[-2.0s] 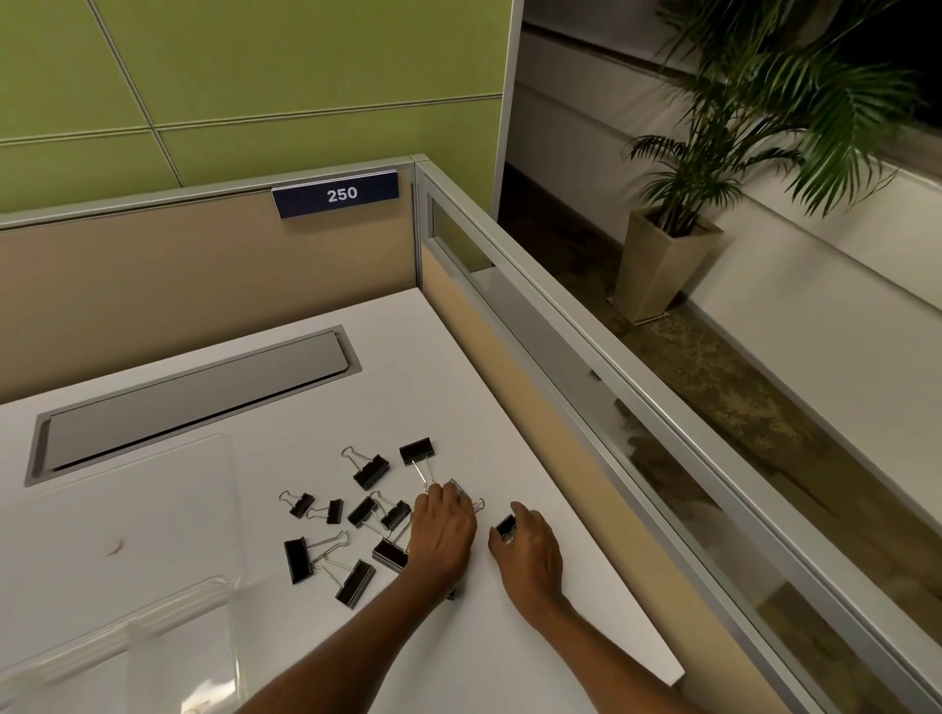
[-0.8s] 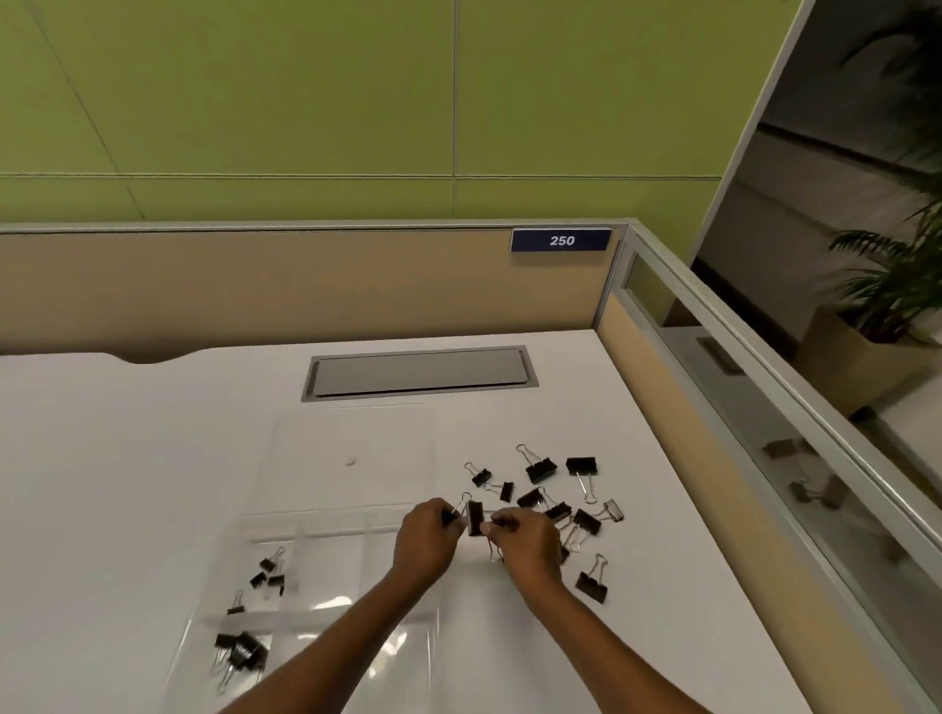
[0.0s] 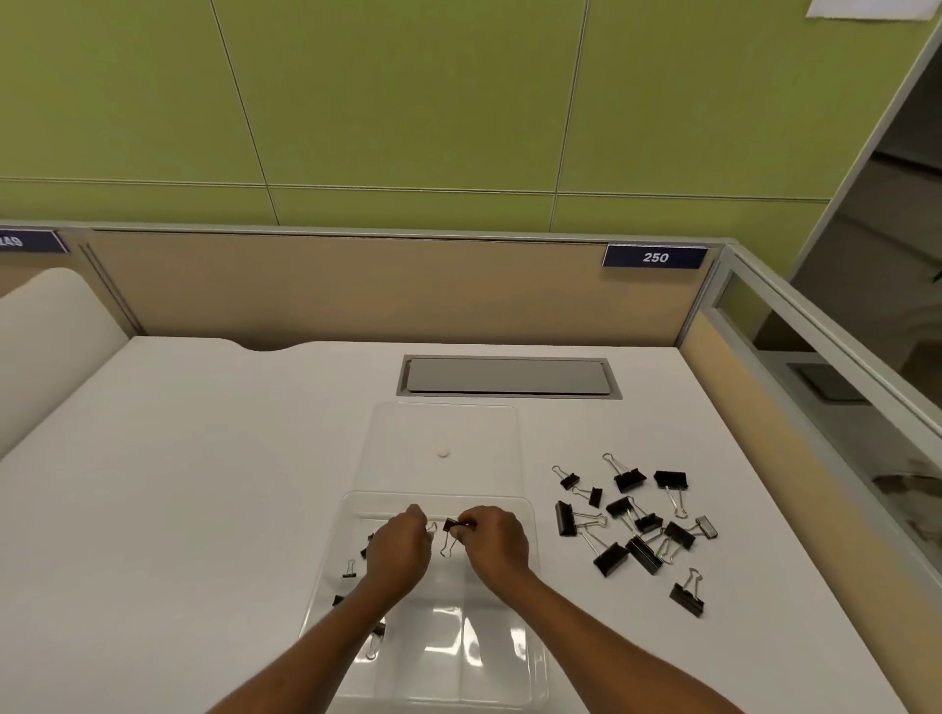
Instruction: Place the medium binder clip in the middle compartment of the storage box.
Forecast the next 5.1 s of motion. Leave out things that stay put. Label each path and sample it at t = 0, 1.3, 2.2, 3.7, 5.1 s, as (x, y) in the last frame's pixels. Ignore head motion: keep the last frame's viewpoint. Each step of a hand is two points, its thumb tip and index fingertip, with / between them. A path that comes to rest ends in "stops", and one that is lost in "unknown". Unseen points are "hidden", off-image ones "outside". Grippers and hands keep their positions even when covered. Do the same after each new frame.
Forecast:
medium black binder clip: (427, 527) (412, 577) stops
medium black binder clip: (570, 480) (570, 480) (572, 483) (564, 475) (430, 531)
medium grey binder clip: (705, 527) (705, 527) (702, 522) (701, 509) (444, 543)
left hand: (426, 526)/(419, 526) (596, 490)/(590, 482) (549, 485)/(578, 471) (570, 472)/(569, 471) (430, 519)/(427, 519)
right hand: (454, 523)/(455, 523) (653, 522)/(655, 518) (716, 539)/(702, 505) (688, 514)/(687, 511) (451, 532)/(461, 527)

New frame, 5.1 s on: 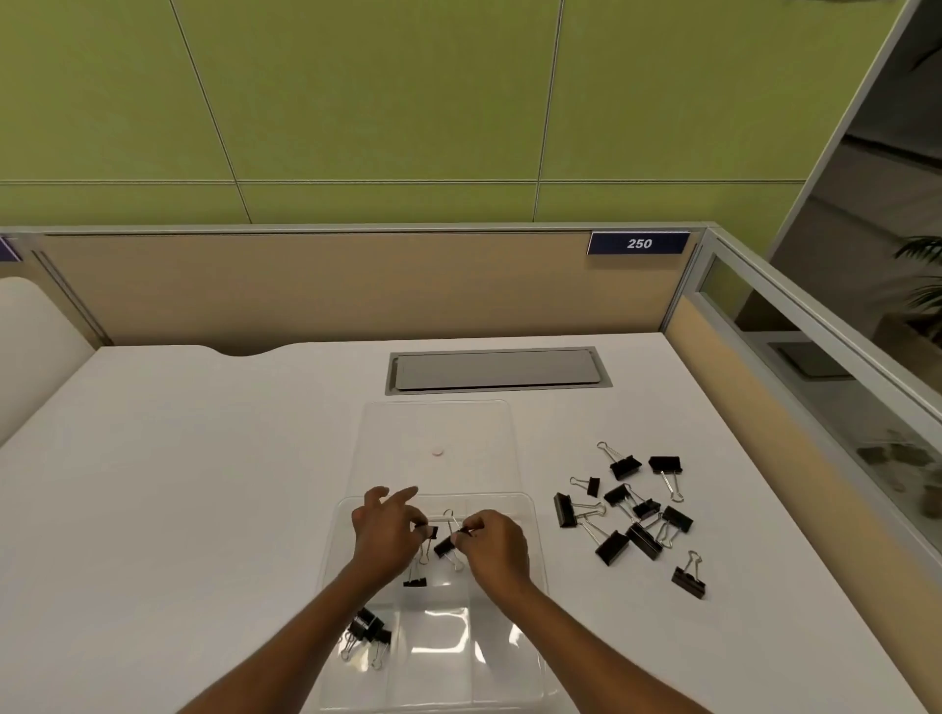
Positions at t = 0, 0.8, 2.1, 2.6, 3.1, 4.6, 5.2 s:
medium black binder clip: (593, 486) (593, 486) (592, 483) (597, 473) (575, 469) (437, 535) hidden
left hand: (430, 521)/(427, 521) (434, 509)/(435, 496) (559, 476)/(544, 453) (558, 474)/(545, 451) (536, 471)/(523, 453) (429, 514)/(429, 506) (516, 509)/(510, 498)
right hand: (453, 534)/(462, 527) (449, 527)/(456, 511) (594, 486)/(596, 480) (595, 477)/(603, 474) (572, 481)/(578, 467) (440, 531)/(453, 511) (543, 525)/(541, 510)

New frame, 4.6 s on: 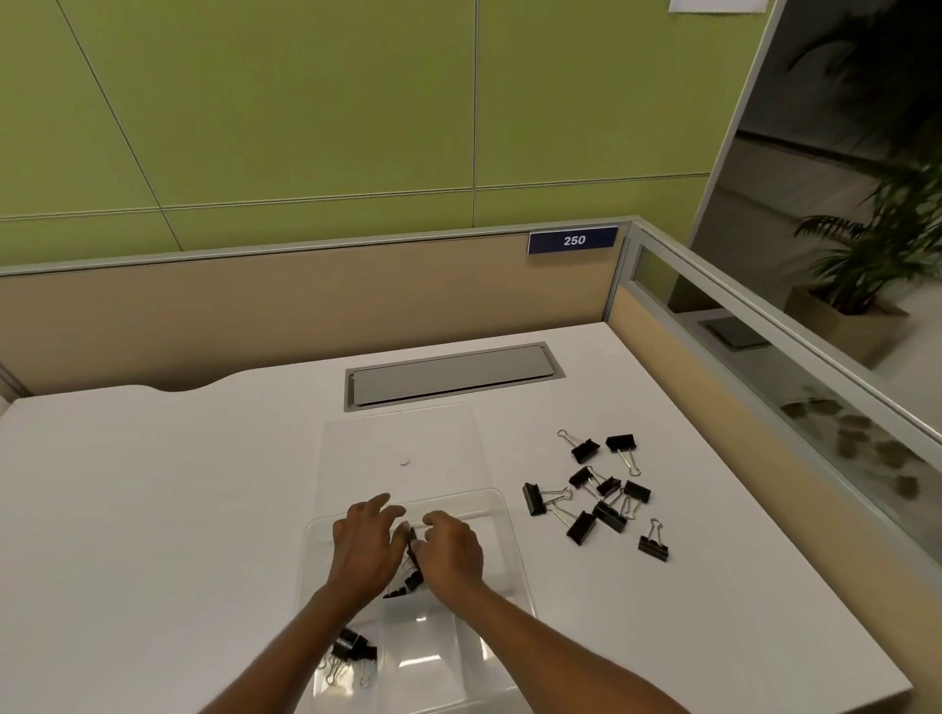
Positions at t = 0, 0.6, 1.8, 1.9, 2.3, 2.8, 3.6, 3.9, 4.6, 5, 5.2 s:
black binder clip: (580, 477) (580, 477) (580, 477) (580, 477) (585, 476) (588, 475) (549, 454) (498, 469) (409, 562) (405, 617) (406, 649)
black binder clip: (653, 548) (653, 548) (637, 556) (637, 556) (634, 555) (633, 554) (608, 512) (558, 500) (444, 565) (438, 612) (435, 625)
left hand: (403, 521)/(402, 514) (488, 503)/(481, 495) (580, 475)/(575, 466) (584, 475)/(576, 472) (589, 478)/(576, 475) (585, 486)/(581, 484) (562, 461)/(564, 454) (511, 478)/(516, 471) (420, 563)/(416, 555) (421, 616)/(416, 603) (415, 599)/(411, 600)
right hand: (416, 536)/(427, 515) (516, 515)/(512, 501) (646, 532)/(674, 540) (646, 533)/(673, 540) (647, 535)/(659, 545) (645, 546)/(659, 540) (621, 514)/(626, 505) (566, 505)/(567, 501) (442, 562)/(448, 548) (439, 599)/(438, 586) (436, 611)/(436, 594)

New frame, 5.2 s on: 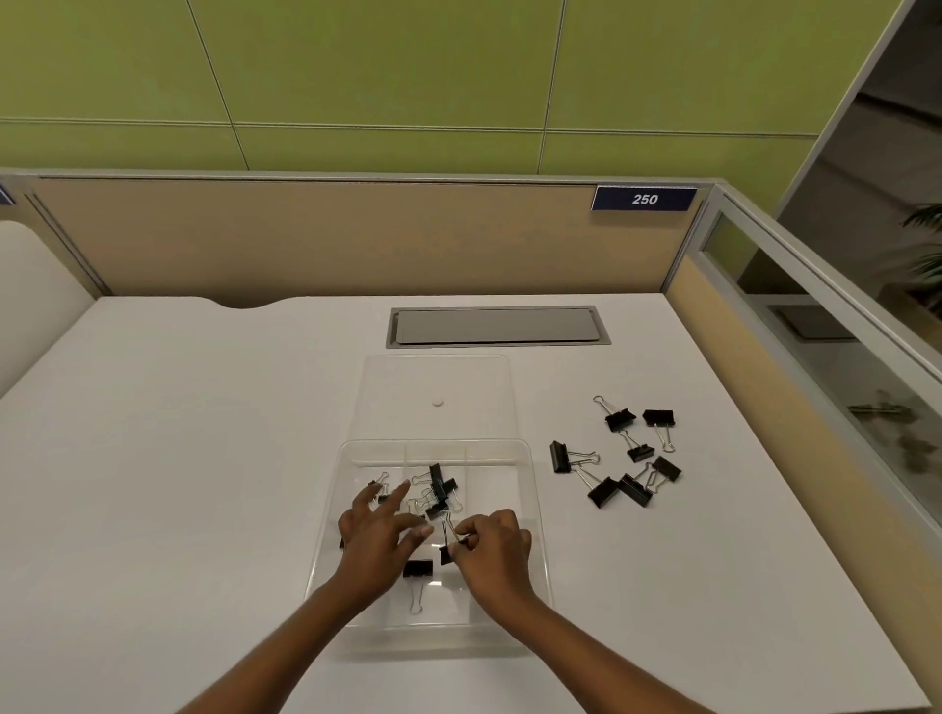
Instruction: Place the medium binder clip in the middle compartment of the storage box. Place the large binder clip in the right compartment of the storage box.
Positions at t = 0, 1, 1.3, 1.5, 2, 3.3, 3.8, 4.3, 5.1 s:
black binder clip: (449, 554) (449, 582) stops
black binder clip: (640, 452) (640, 452) (640, 452) (640, 452) (640, 452) (647, 452) (635, 445) (616, 424) (486, 462)
black binder clip: (667, 468) (667, 468) (667, 468) (667, 468) (667, 468) (661, 463) (665, 470) (658, 450) (521, 467)
left hand: (433, 525)/(429, 526) (491, 476)/(488, 482) (526, 456)/(517, 460) (549, 445)/(541, 449) (611, 441)/(607, 433) (625, 445)/(643, 447) (633, 441)/(643, 428) (625, 431)/(621, 421) (498, 463)/(489, 456)
right hand: (452, 540)/(453, 526) (500, 521)/(496, 503) (553, 504)/(547, 489) (585, 496)/(580, 480) (664, 476)/(663, 465) (660, 458)/(671, 464) (663, 462)/(678, 460) (650, 448)/(653, 446) (512, 471)/(512, 464)

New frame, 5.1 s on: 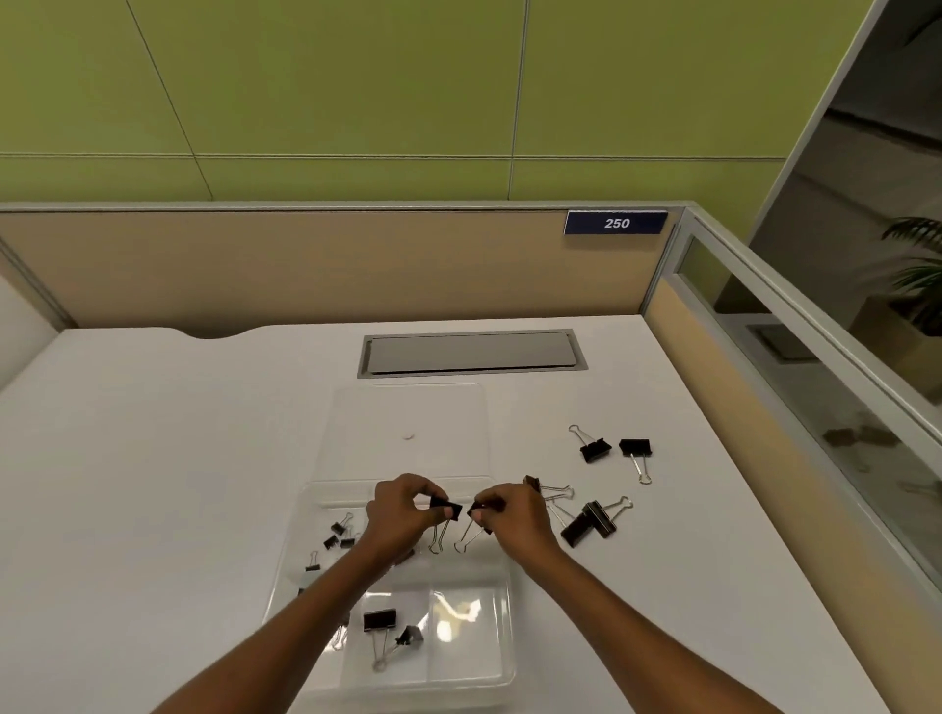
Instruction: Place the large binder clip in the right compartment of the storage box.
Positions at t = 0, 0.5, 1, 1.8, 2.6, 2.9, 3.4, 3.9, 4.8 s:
black binder clip: (445, 508) (390, 565) (373, 590) (369, 595) hidden hidden hidden hidden hidden
black binder clip: (484, 509) (424, 556) (399, 587) (409, 637) hidden hidden hidden hidden hidden
large black binder clip: (531, 484) (531, 484) (531, 484) (531, 484) (531, 484) (531, 484) (532, 496) (527, 499) (533, 508)
left hand: (456, 509)/(449, 501) (403, 565)/(394, 544) (382, 596)/(382, 581) (374, 579)/(380, 579) (459, 555)/(458, 538) (510, 530)/(507, 511) (539, 497)/(540, 483) (527, 495)/(531, 471) (526, 516)/(529, 485)
right hand: (474, 515)/(474, 507) (415, 561)/(416, 540) (387, 588)/(388, 562) (386, 668)/(391, 626) (468, 571)/(474, 543) (539, 557)/(546, 516) (604, 541)/(604, 501) (604, 525)/(595, 489) (602, 537)/(610, 505)

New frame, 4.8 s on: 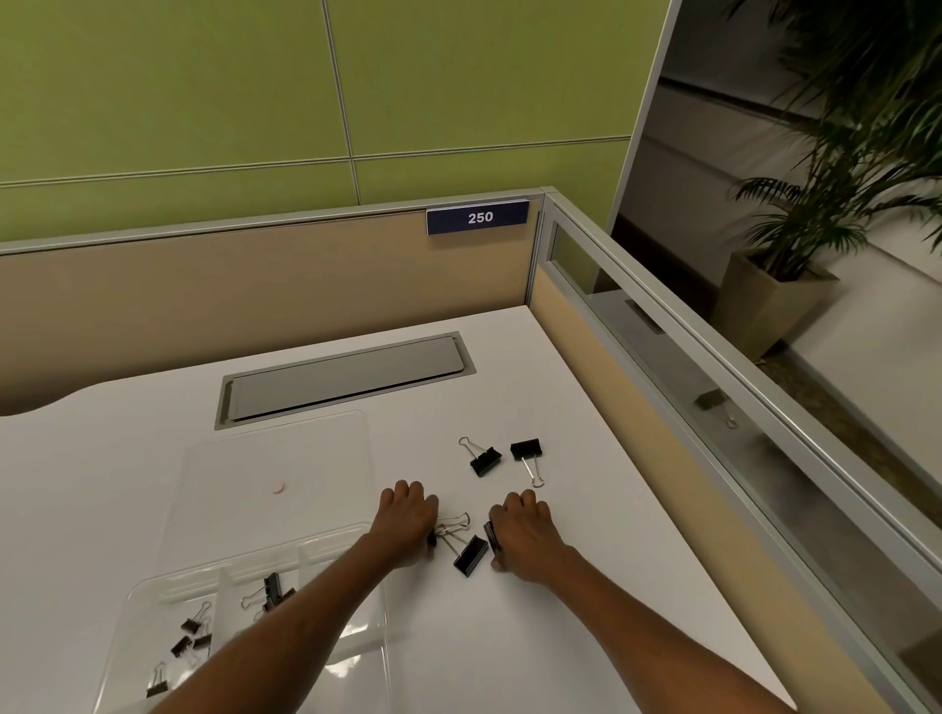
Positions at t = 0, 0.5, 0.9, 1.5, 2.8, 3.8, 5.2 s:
large black binder clip: (431, 536) (430, 525) (398, 530) (327, 579) (341, 610) (341, 610) hidden
large black binder clip: (493, 539) (499, 526) (463, 513) (369, 550) (343, 575) hidden hidden
left hand: (417, 553)/(417, 518) (433, 530)/(427, 519) (406, 525)/(392, 523) (325, 564)/(321, 577) (305, 571)/(312, 554) (423, 495)/(419, 475) (479, 470)/(491, 438)
right hand: (498, 557)/(504, 520) (485, 553)/(503, 515) (437, 539)/(466, 509) (371, 550)/(375, 541) (349, 552)/(350, 534) (454, 536)/(467, 507) (472, 552)/(484, 534)

